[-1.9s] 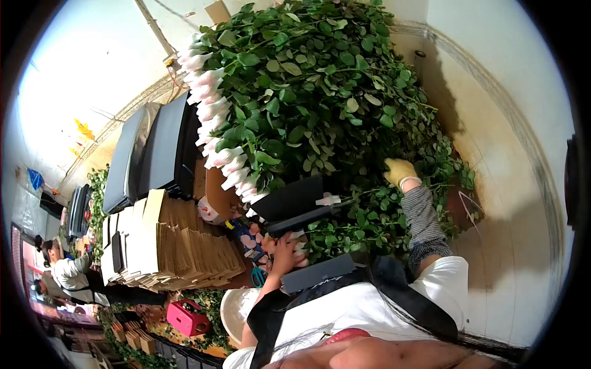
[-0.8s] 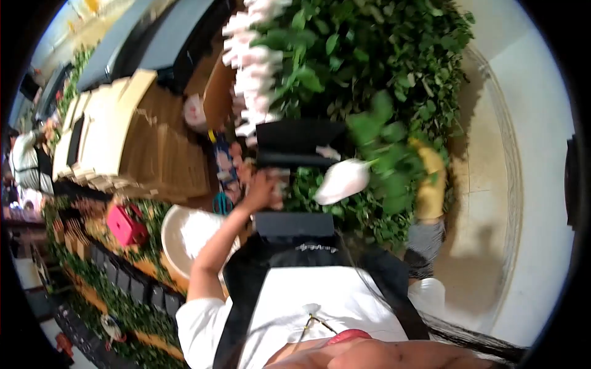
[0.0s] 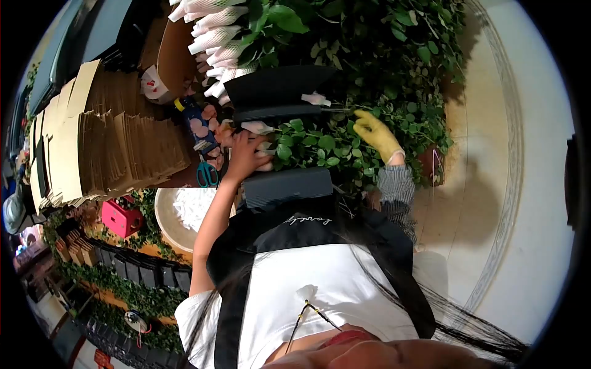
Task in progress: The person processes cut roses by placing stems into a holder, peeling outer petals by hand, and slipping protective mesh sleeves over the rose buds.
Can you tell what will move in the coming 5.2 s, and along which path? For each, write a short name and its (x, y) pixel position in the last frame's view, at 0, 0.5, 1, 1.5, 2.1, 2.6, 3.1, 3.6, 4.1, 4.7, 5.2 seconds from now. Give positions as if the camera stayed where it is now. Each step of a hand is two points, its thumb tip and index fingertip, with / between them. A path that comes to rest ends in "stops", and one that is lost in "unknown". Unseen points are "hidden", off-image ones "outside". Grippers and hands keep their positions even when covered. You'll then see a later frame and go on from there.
pink long-stemmed rose: (257, 127) (257, 127) (257, 127) (257, 127) (257, 127) (257, 127) (268, 130) (264, 126) (260, 127) (256, 129) (213, 134)
white mesh sleeve: hidden hidden (260, 154) (260, 154) (259, 152) (224, 168) hidden hidden hidden hidden hidden
white mesh sleeve: hidden hidden (256, 140) (256, 140) (256, 140) (256, 140) (255, 142) (242, 166) hidden hidden hidden
white mesh sleeve: (256, 126) (256, 126) (256, 126) (256, 126) (256, 126) (256, 126) (256, 126) (256, 126) (256, 126) (228, 144) hidden
left hand: (268, 156)/(266, 139) (268, 158)/(266, 139) (256, 157)/(253, 141) (260, 166)/(254, 170) (256, 156)/(248, 157) (207, 163)/(211, 164) (257, 143)/(254, 145) (244, 139)/(240, 144) (218, 153)/(219, 159) (232, 152)/(231, 153) (204, 193)/(203, 191)
right hand: (355, 128)/(357, 112) (359, 104)/(359, 97) (350, 106)/(357, 93) (280, 166)/(284, 161) (278, 158)/(286, 150) (275, 153)/(274, 144) (283, 145)/(289, 139) (285, 135)/(286, 127) (284, 131)/(289, 127) (286, 128)/(287, 122) (268, 140)/(269, 132)

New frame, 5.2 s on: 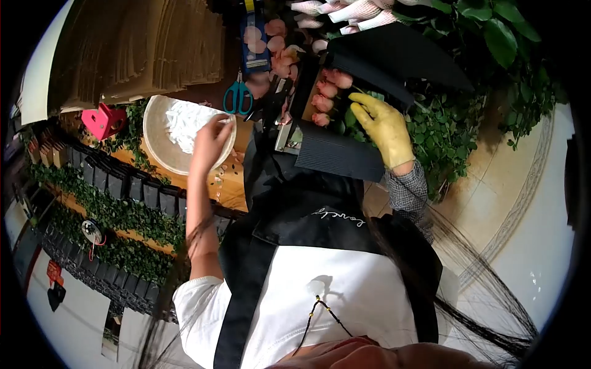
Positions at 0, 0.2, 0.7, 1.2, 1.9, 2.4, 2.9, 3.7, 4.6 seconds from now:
pink long-stemmed rose: (322, 103) (322, 103) (323, 103) (383, 115) (382, 129) (370, 135) (365, 141) (365, 142) (344, 94)
left hand: (231, 123)/(228, 118) (292, 100)/(292, 100) (305, 91)/(308, 88) (370, 127)/(368, 111) (366, 131)/(368, 124) (360, 120)/(366, 116) (346, 120)/(354, 108) (363, 133)/(364, 130) (248, 117)/(231, 94)
right hand: (356, 103)/(357, 93) (337, 101)/(346, 96) (343, 98)/(347, 95) (371, 128)/(372, 117) (369, 137)/(370, 126) (363, 143)/(360, 136) (359, 144)/(358, 133) (358, 148)/(357, 140) (351, 105)/(356, 104)

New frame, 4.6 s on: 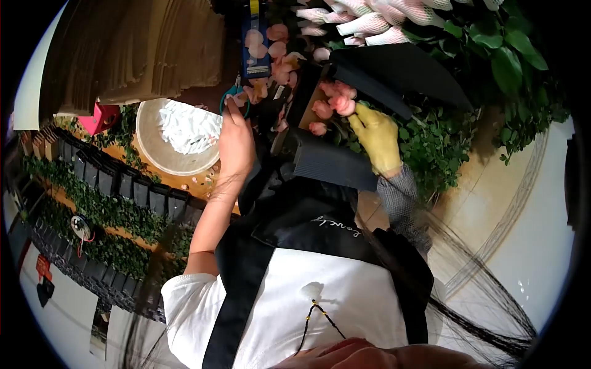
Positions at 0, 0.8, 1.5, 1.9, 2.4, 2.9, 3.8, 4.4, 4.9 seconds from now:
pink long-stemmed rose: (344, 105) (319, 115) stops
left hand: (245, 123)/(230, 99) (305, 111)/(305, 107) (303, 111)/(303, 105) (315, 131)/(322, 118) (311, 127)/(317, 112) (320, 109)/(320, 102) (332, 107)/(325, 84) (334, 99)/(331, 89) (319, 105)/(320, 99)
right hand: (350, 117)/(354, 115) (330, 135)/(336, 119) (323, 137)/(331, 125) (347, 112)/(351, 110) (345, 114)/(352, 101) (343, 114)/(342, 99) (344, 119)/(343, 102) stops

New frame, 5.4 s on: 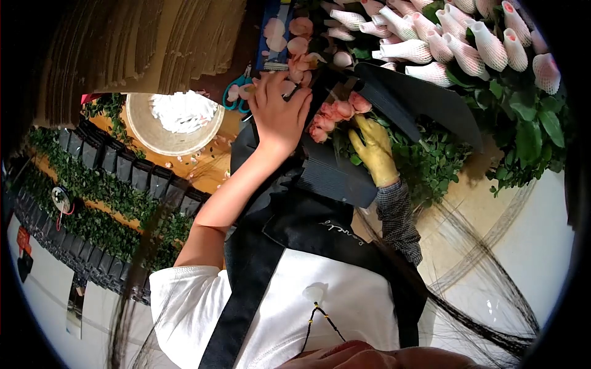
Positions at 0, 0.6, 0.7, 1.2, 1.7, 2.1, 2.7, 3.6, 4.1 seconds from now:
left hand: (307, 101)/(309, 90) (353, 115)/(349, 106) (356, 118)/(354, 110) (309, 116)/(304, 97) (332, 110)/(331, 101) (338, 114)/(333, 106) (339, 114)/(335, 108) (326, 104)/(318, 91) (336, 110)/(333, 88)
right hand: (353, 132)/(357, 116) (354, 132)/(357, 116) (354, 133)/(356, 118) (356, 127)/(356, 111) (353, 127)/(352, 117) (351, 116)/(354, 114) stops

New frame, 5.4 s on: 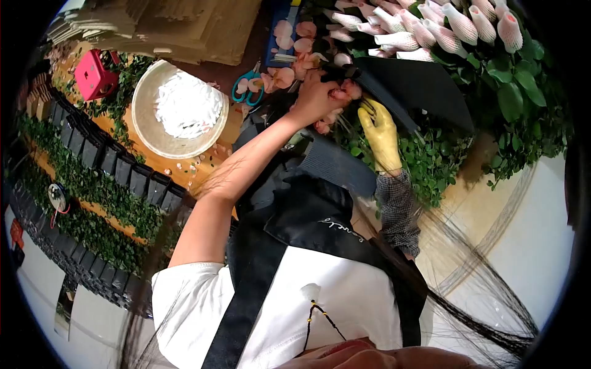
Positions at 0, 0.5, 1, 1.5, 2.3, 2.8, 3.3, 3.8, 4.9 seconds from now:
black corrugated wrapping sheet: (339, 166) (339, 166) (339, 166) (339, 166) (347, 165) (346, 155) (351, 157) (348, 167) (331, 129)
left hand: (345, 104)/(337, 89) (342, 104)/(334, 87) (303, 98)/(301, 94) (316, 101)/(314, 98) (345, 148)/(339, 146) (344, 153)/(337, 149) (345, 143)/(338, 127) (343, 143)/(331, 144) outside
right hand: (359, 110)/(364, 99) (348, 107)/(355, 99) (346, 105)/(356, 102) (347, 117)/(359, 101) (345, 118)/(355, 92) (353, 118)/(356, 97) (352, 117)/(356, 97) (412, 135)/(416, 121) (339, 132)/(353, 99)

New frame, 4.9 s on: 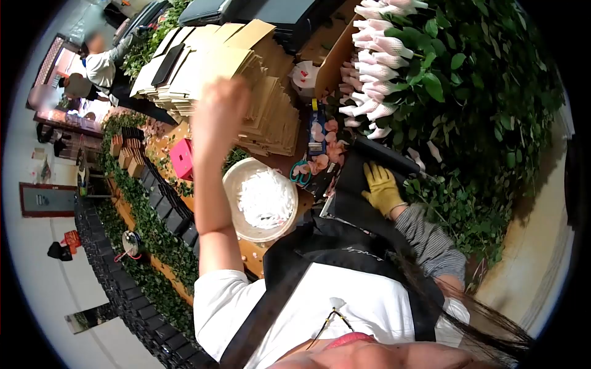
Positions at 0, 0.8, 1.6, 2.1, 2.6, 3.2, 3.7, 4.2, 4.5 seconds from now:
black corrugated wrapping sheet: (358, 192) (354, 202) (352, 189) (364, 186) (380, 186) stops
brown cardboard strip: hidden (340, 176) hidden hidden (365, 173) stops
leafy rose in mesh sleeve: hidden hidden hidden hidden hidden outside (441, 110) (411, 160) hidden
leafy rose in mesh sleeve: hidden hidden hidden hidden hidden hidden (387, 65) (417, 104) (392, 153)
left hand: (244, 92)/(239, 89) (336, 174)/(341, 164) (381, 191)/(384, 204) (372, 197)/(372, 191) (362, 190)/(359, 183) stops
right hand: (363, 192)/(366, 164) (366, 191)/(369, 165) (363, 194)/(366, 170) (364, 193)/(368, 171) (502, 65)/(505, 40) (507, 49)/(506, 37) (498, 182)/(499, 173) (501, 155)/(521, 137) (497, 121)/(502, 110)

